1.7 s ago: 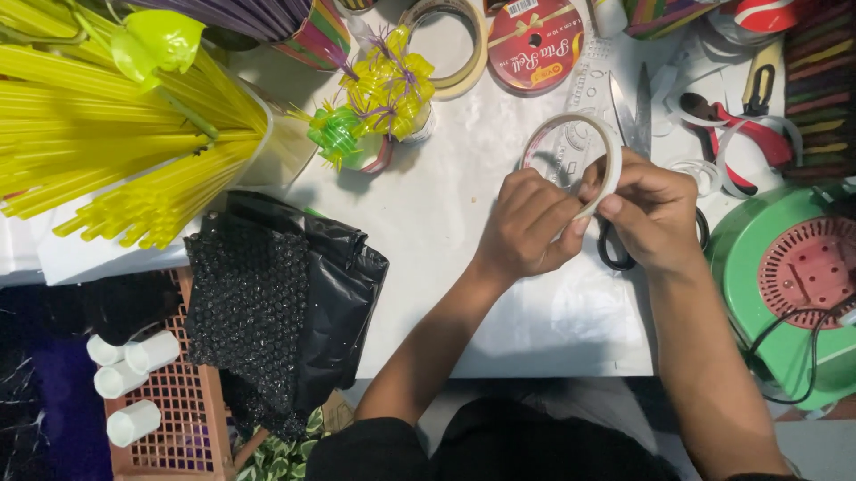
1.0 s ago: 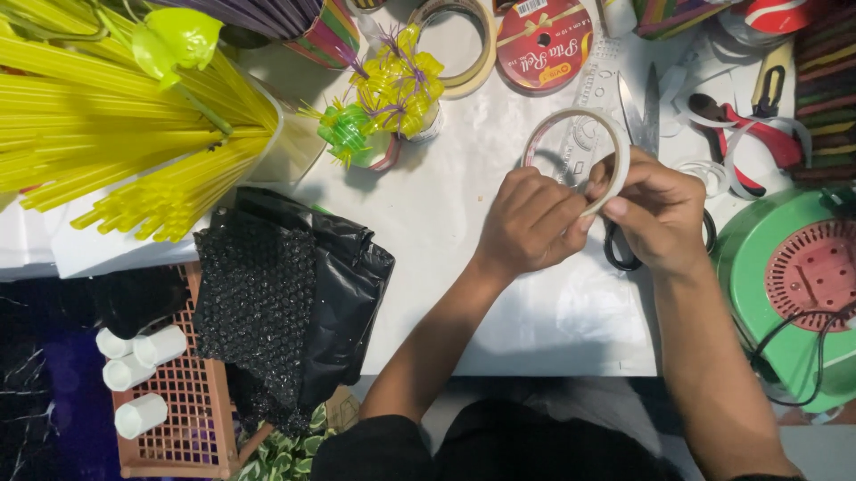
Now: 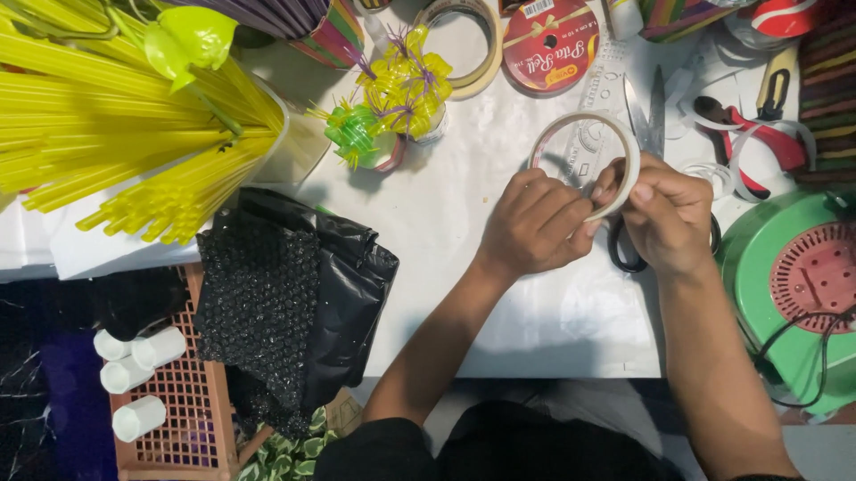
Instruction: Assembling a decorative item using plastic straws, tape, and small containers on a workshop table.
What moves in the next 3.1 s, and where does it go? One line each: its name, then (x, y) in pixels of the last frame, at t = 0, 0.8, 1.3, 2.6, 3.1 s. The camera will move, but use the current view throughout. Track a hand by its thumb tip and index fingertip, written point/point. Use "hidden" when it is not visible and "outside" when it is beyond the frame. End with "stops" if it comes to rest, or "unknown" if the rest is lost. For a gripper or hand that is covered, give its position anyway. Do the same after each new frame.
white tape roll: (584, 166) (597, 146) (606, 138) (640, 136) (757, 78)
left hand: (592, 215)/(586, 209) (589, 198)/(583, 186) (587, 194)/(585, 181) (588, 175)/(593, 156) (584, 171)/(580, 152)
right hand: (635, 188)/(609, 199) (602, 192)/(598, 188) (603, 189)/(602, 186) (623, 174)/(620, 160) (738, 144)/(732, 137)

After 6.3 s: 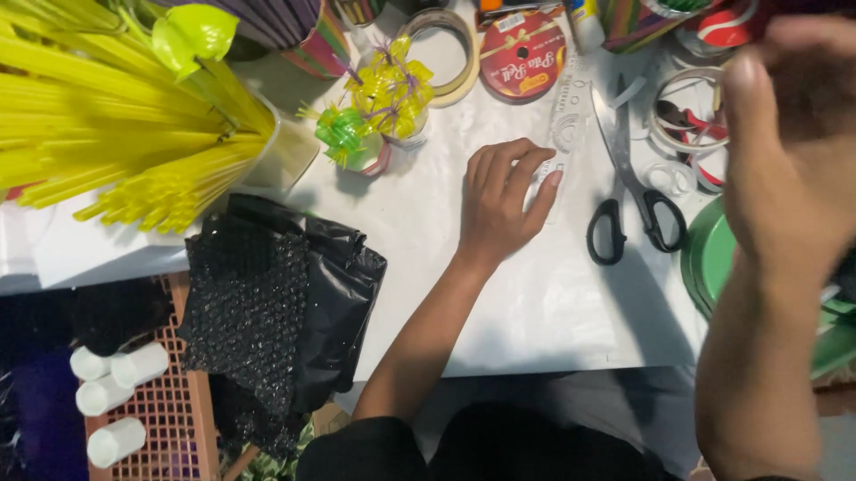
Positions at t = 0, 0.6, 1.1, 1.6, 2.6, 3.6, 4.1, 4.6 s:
short green plastic straw: hidden hidden hidden hidden (584, 174) (496, 205) (504, 197) (488, 180)
left hand: (554, 171)/(549, 157) (553, 170)/(550, 156) (554, 170)/(551, 156) (553, 170)/(551, 155) (564, 187)/(559, 158) (501, 195)/(511, 199) (502, 192)/(508, 196) (487, 181)/(492, 175)
right hand: (770, 63)/(781, 52) outside unknown

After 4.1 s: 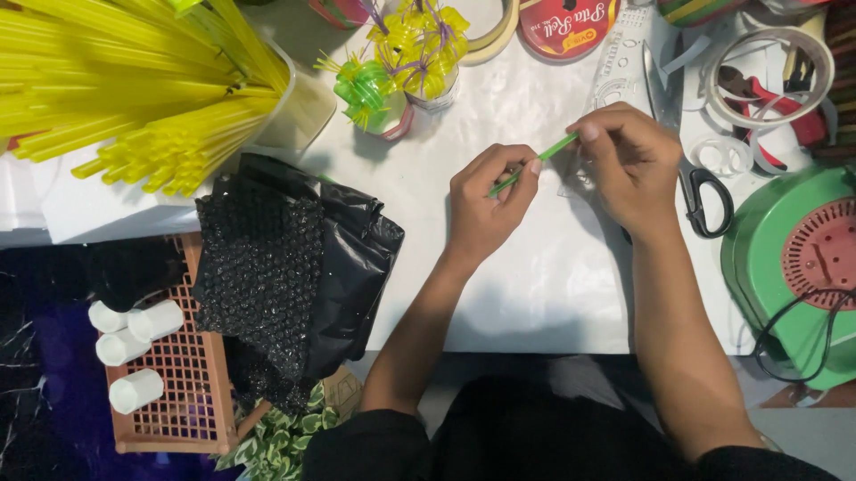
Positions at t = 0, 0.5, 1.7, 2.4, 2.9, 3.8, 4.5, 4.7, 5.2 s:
short green plastic straw: (534, 164) (517, 144) (498, 157) (501, 198) (517, 196) (508, 221) (488, 232) (503, 237) (529, 250)
clear plastic stencil ruler: (606, 102) (610, 101) (541, 203) (539, 216) (538, 219) (536, 214) (525, 213) (508, 267) (526, 301)
left hand: (532, 158)/(538, 163) (516, 145)/(522, 139) (498, 158)/(500, 161) (512, 179)/(514, 171) (509, 206)/(502, 198) (470, 264)/(463, 243) (454, 267)/(455, 244) (436, 288)/(413, 269) (480, 268)/(467, 248)
right hand: (586, 116)/(572, 129) (579, 138)/(622, 107) (522, 286)/(533, 214) (475, 278)/(534, 221) (542, 206)/(544, 191) (521, 213)/(513, 211) (519, 217)/(507, 205) (565, 218)/(535, 213) (560, 266)/(551, 252)

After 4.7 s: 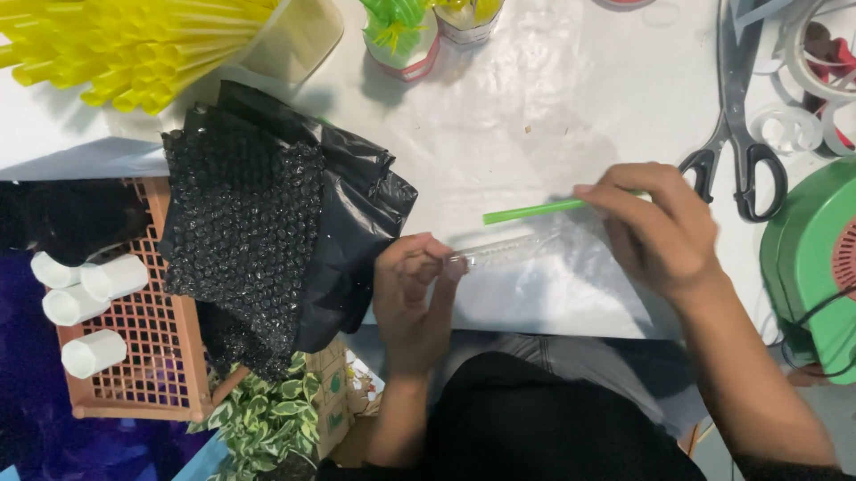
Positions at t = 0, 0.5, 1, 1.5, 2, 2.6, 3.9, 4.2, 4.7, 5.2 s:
short green plastic straw: (542, 210) (560, 226) (539, 243) (633, 211) (721, 185) (564, 201) (559, 202) stops
clear plastic stencil ruler: (542, 244) (556, 283) (537, 274) (552, 279) (557, 268) (561, 239) stops
left hand: (456, 264)/(430, 240) (505, 243)/(494, 220) (526, 252)/(506, 234) (574, 320)/(594, 300) (548, 253)/(475, 188) (556, 209)/(547, 174) (548, 210)/(553, 177) stops
right hand: (620, 193)/(585, 185) (594, 246)/(586, 230) (567, 265)/(557, 251) (654, 235)/(646, 223) (693, 221)/(698, 210) (579, 237)/(580, 219) (578, 229)/(568, 215) (574, 244)/(565, 214) stops

